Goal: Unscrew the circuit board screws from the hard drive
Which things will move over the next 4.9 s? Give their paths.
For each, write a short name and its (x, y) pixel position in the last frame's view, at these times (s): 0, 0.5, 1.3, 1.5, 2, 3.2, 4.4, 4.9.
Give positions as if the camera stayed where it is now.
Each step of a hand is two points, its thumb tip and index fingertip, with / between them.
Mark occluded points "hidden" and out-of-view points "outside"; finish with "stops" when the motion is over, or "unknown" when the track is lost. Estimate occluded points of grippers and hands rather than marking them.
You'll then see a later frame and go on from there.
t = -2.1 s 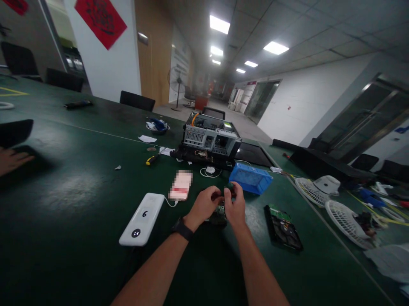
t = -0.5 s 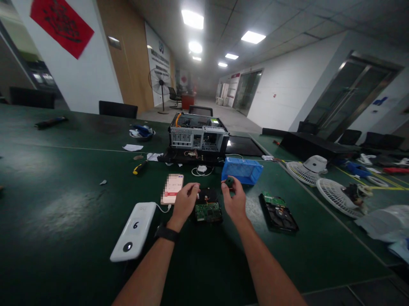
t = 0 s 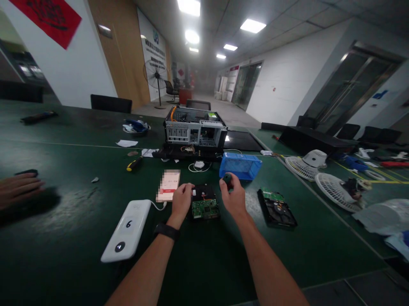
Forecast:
right hand: (223, 181)/(226, 174) (221, 182)/(226, 171) (225, 181)/(226, 171) (223, 183)/(226, 170) (224, 183)/(228, 170) (224, 182)/(227, 172) (220, 184)/(224, 183) (224, 183)/(226, 185)

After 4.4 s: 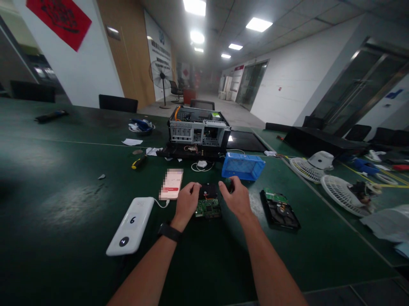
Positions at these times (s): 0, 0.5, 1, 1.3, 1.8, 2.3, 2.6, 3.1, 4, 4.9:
green-handled screwdriver: (229, 185) (231, 184) (235, 183) (232, 184) (221, 195) (218, 196) (218, 194) (227, 192) (221, 193) (218, 193)
right hand: (222, 183)/(226, 183) (226, 182)/(228, 185) (230, 180)/(231, 180) (228, 182)/(228, 179) (218, 194)/(217, 194) (218, 197)/(219, 197) (217, 194)/(219, 195) (224, 191)/(223, 191) (218, 194)/(220, 194) (217, 195)/(218, 194)

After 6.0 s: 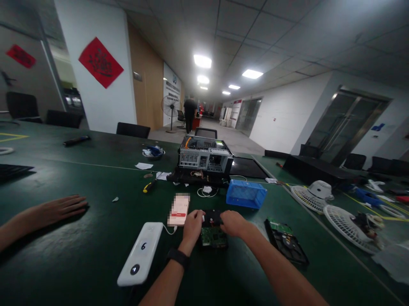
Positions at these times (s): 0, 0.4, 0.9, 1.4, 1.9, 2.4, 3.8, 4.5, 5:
green-handled screwdriver: (221, 221) (221, 220) (227, 220) (224, 225) (226, 222) (227, 224) (244, 219) (238, 215) (242, 220)
left hand: (202, 210)/(206, 214) (203, 210)/(207, 214) (222, 214)/(223, 222) (220, 215)/(219, 221) (219, 213)/(221, 221) (220, 213)/(221, 224) (221, 218)/(221, 220) stops
right hand: (223, 224)/(223, 220) (223, 222)/(223, 221) (224, 217)/(220, 218) (221, 220)/(219, 220) (222, 219)/(219, 216) (223, 220)/(219, 220) (256, 206)/(249, 212) (249, 206)/(243, 210) (251, 207)/(245, 211)

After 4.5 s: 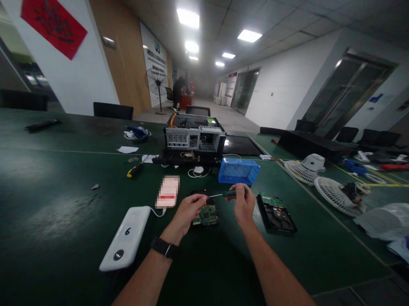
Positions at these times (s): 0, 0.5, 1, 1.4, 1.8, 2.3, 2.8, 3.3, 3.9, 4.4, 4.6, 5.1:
green-handled screwdriver: (228, 194) (232, 199) (231, 197) (219, 209) (223, 205) (220, 207) (220, 207) (223, 205) (223, 205) (225, 204) (226, 203) (226, 200)
left hand: (208, 196)/(209, 199) (208, 196)/(209, 199) (203, 194)/(204, 196) (202, 193)/(203, 195) (192, 198)/(191, 201) (194, 200)/(193, 203) (193, 199)/(192, 202) (192, 199)/(191, 202) (191, 199)/(190, 201) (183, 226)/(187, 221) (184, 223)/(187, 224) (200, 202)/(197, 212)
right hand: (240, 184)/(234, 189) (242, 185)/(236, 189) (226, 196)/(225, 197) (216, 209)/(214, 209) (220, 206)/(218, 206) (216, 208)/(215, 209) (216, 209)/(216, 210) (219, 205)/(218, 206) (218, 205)/(217, 207) (221, 205)/(220, 205) (221, 204)/(221, 205) (221, 201)/(220, 201)

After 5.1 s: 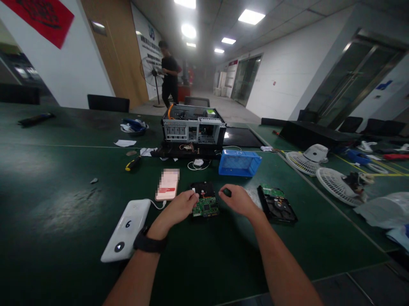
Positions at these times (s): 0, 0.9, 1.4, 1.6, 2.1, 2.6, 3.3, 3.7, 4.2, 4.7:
green-handled screwdriver: (226, 192) (219, 194) (225, 196) (227, 195) (222, 197) (227, 195) (221, 207) (228, 204) stops
left hand: (199, 194)/(197, 204) (207, 189)/(210, 199) (192, 193)/(190, 193) (191, 193)/(190, 194) (190, 195)/(191, 195) (190, 193)/(191, 194) (190, 190)/(190, 188) stops
right hand: (221, 193)/(220, 193) (215, 192)/(212, 192) (222, 197)/(224, 198) (224, 196)/(226, 196) (220, 198)/(220, 197) (222, 196)/(222, 196) (218, 216)/(223, 214) (226, 210)/(225, 209) (228, 208)/(229, 208) (224, 210)/(223, 208)

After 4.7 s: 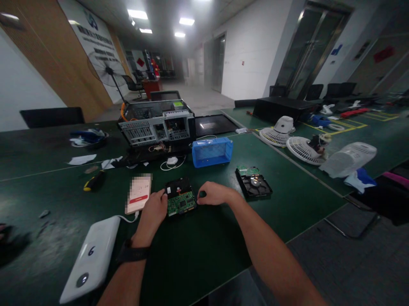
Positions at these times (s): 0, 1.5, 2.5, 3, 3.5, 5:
green-handled screwdriver: (202, 195) (199, 198) (195, 198) (196, 197) (199, 187) (189, 188)
hard drive with green circuit board: (180, 198) (180, 197) (177, 198) (177, 198) (176, 197) (170, 199)
left hand: (165, 194)/(165, 190) (167, 192)/(167, 185) (163, 197)/(164, 200) (162, 198)/(164, 203) (178, 205)/(171, 199) (175, 192)/(180, 198)
right hand: (199, 203)/(199, 201) (200, 204)/(200, 204) (196, 203)/(196, 204) (195, 202)/(195, 204) (195, 189)/(195, 190) (179, 192)/(178, 193)

